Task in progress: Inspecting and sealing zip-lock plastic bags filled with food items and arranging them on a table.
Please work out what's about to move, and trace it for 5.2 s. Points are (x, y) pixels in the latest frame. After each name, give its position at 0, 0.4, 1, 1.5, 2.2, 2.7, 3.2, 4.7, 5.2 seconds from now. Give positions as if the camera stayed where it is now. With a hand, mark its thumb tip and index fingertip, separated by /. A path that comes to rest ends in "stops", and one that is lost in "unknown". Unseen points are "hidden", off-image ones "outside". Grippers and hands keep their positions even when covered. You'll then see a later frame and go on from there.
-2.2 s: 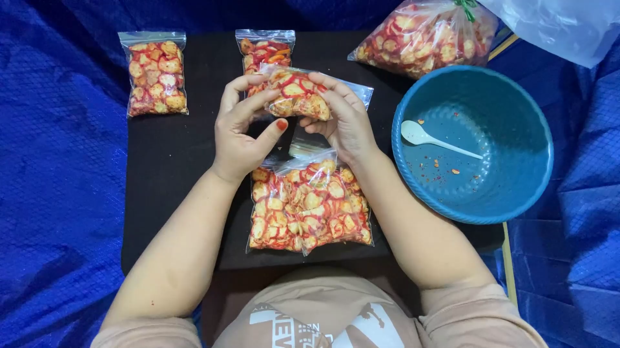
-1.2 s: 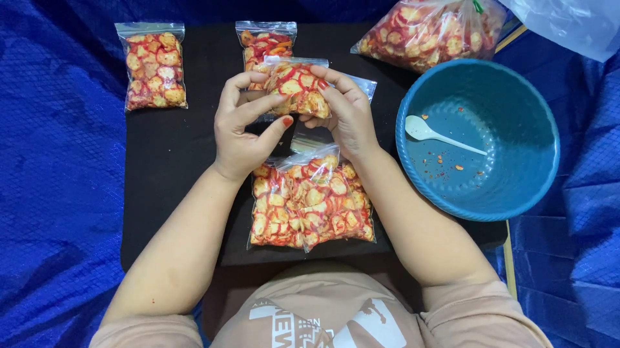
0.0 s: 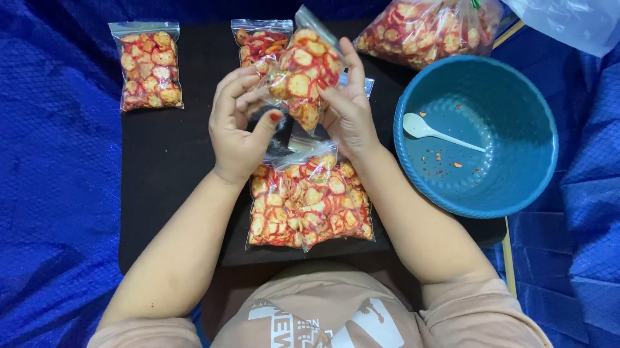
zip-lock bag of red and yellow chips: (305, 73) (309, 70) (306, 69) (303, 70) (224, 51) (208, 59) (208, 62) stops
left hand: (276, 114)/(257, 79) (269, 102)/(269, 99) (263, 98)/(264, 97) (268, 99)/(275, 108) (198, 76)/(207, 78) (194, 87)/(198, 84) (208, 88)/(206, 97) (276, 116)/(270, 90) (281, 115)/(274, 92)
right hand: (319, 87)/(343, 42) (320, 88)/(360, 39) (316, 91)/(361, 38) (312, 94)/(353, 36) (307, 92)/(350, 38) (306, 92)/(340, 39) (308, 91)/(318, 53) (330, 74)/(302, 67) (335, 72)/(298, 72)

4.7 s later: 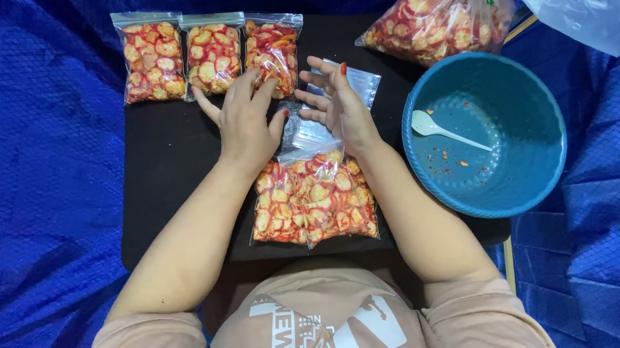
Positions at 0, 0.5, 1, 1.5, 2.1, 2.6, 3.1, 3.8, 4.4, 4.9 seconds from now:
zip-lock bag of red and yellow chips: (324, 192) (324, 192) (323, 194) (293, 130) (291, 86) (276, 70) (272, 75) (275, 76) (277, 63) (278, 71)
left hand: (281, 110)/(276, 83) (287, 109)/(280, 86) (308, 148)/(307, 154) (256, 86)/(261, 96) (286, 112)/(283, 84) (281, 103)/(275, 85) (277, 103)/(274, 82) (274, 91)/(271, 75) (289, 115)/(279, 77) (290, 111)/(283, 99)
right hand: (338, 69)/(309, 61) (344, 66)/(305, 65) (352, 64)/(307, 67) (353, 77)/(304, 80) (311, 100)/(312, 72) (318, 89)/(308, 63) (310, 88)/(301, 80) (299, 108)/(301, 86) (301, 110)/(306, 69) (305, 113)/(310, 81)

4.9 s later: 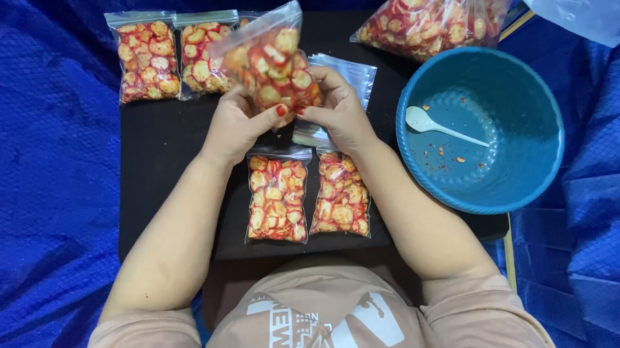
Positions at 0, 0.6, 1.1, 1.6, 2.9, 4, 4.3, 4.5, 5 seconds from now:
left hand: (284, 108)/(276, 97) (274, 91)/(273, 80) (282, 101)/(274, 80) (276, 97)/(271, 86) (275, 98)/(253, 59) (278, 97)/(271, 75) (273, 94)/(259, 73) (265, 87)/(256, 71) (255, 88)/(246, 68)
right hand: (298, 110)/(304, 77) (298, 91)/(295, 81) (301, 88)/(300, 74) (289, 107)/(294, 89) (295, 98)/(298, 66) (298, 102)/(292, 75) (310, 87)/(294, 71) (313, 83)/(296, 71) (308, 84)/(291, 81)

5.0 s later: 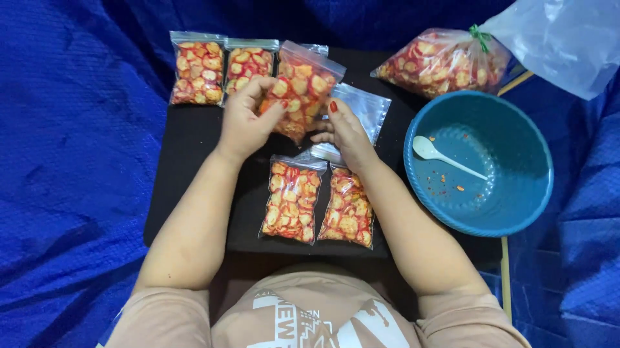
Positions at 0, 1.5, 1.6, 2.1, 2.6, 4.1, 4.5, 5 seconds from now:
zip-lock bag of red and yellow chips: (299, 93) (197, 93) stops
zip-lock bag of red and yellow chips: (292, 200) (292, 200) (292, 200) (292, 200) (294, 192) (300, 94) stops
left hand: (286, 102)/(282, 84) (220, 143)/(174, 115) (217, 139)/(167, 103) (227, 146)/(189, 100) (285, 192)/(269, 191) (317, 137)/(303, 100) stops
right hand: (331, 104)/(315, 101) (328, 117)/(314, 122) (329, 116)/(315, 124) (325, 121)/(319, 132) (318, 125)/(316, 131) (324, 129)/(319, 105) stops

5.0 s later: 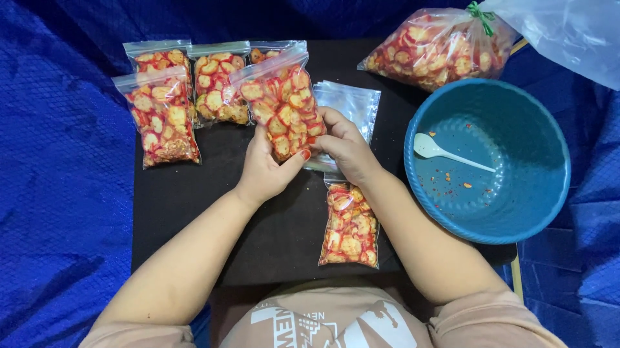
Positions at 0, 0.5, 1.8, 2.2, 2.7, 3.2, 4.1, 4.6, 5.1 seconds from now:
zip-lock bag of red and yellow chips: (281, 104) (280, 104) (289, 135) (298, 127) (303, 131) (304, 131) (299, 132) stops
left hand: (304, 150)/(285, 114) (304, 152)/(284, 117) (287, 136)/(288, 121) (297, 146)/(294, 129) (304, 149)/(297, 133) (292, 139)/(294, 133) (290, 137)/(293, 124) (292, 139)/(291, 123) (287, 136)/(286, 115)
right hand: (312, 142)/(302, 118) (309, 143)/(300, 118) (304, 137)/(305, 126) (318, 121)/(313, 110) (310, 132)/(310, 113) (316, 128)/(316, 111) (317, 130)/(313, 111) (322, 136)/(310, 113) (320, 132)/(312, 111)

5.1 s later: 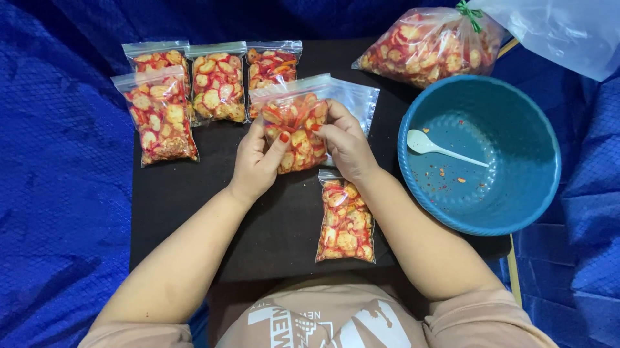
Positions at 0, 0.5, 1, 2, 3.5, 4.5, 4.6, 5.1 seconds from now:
zip-lock bag of red and yellow chips: (293, 126) (291, 124) (296, 119) (284, 98) (278, 111) (286, 128) (284, 129) (279, 137)
left hand: (284, 133)/(283, 113) (276, 130)/(278, 108) (298, 145)/(292, 124) (297, 137)/(285, 109) (281, 130)/(278, 107) (284, 133)/(290, 115) (282, 134)/(286, 119) (280, 128)/(284, 119)
right hand: (316, 128)/(308, 108) (313, 123)/(310, 111) (323, 106)/(317, 96) (297, 130)/(304, 116) (305, 125)/(304, 113) (308, 128)/(303, 124) (305, 128)/(300, 126) (300, 141)/(299, 134)

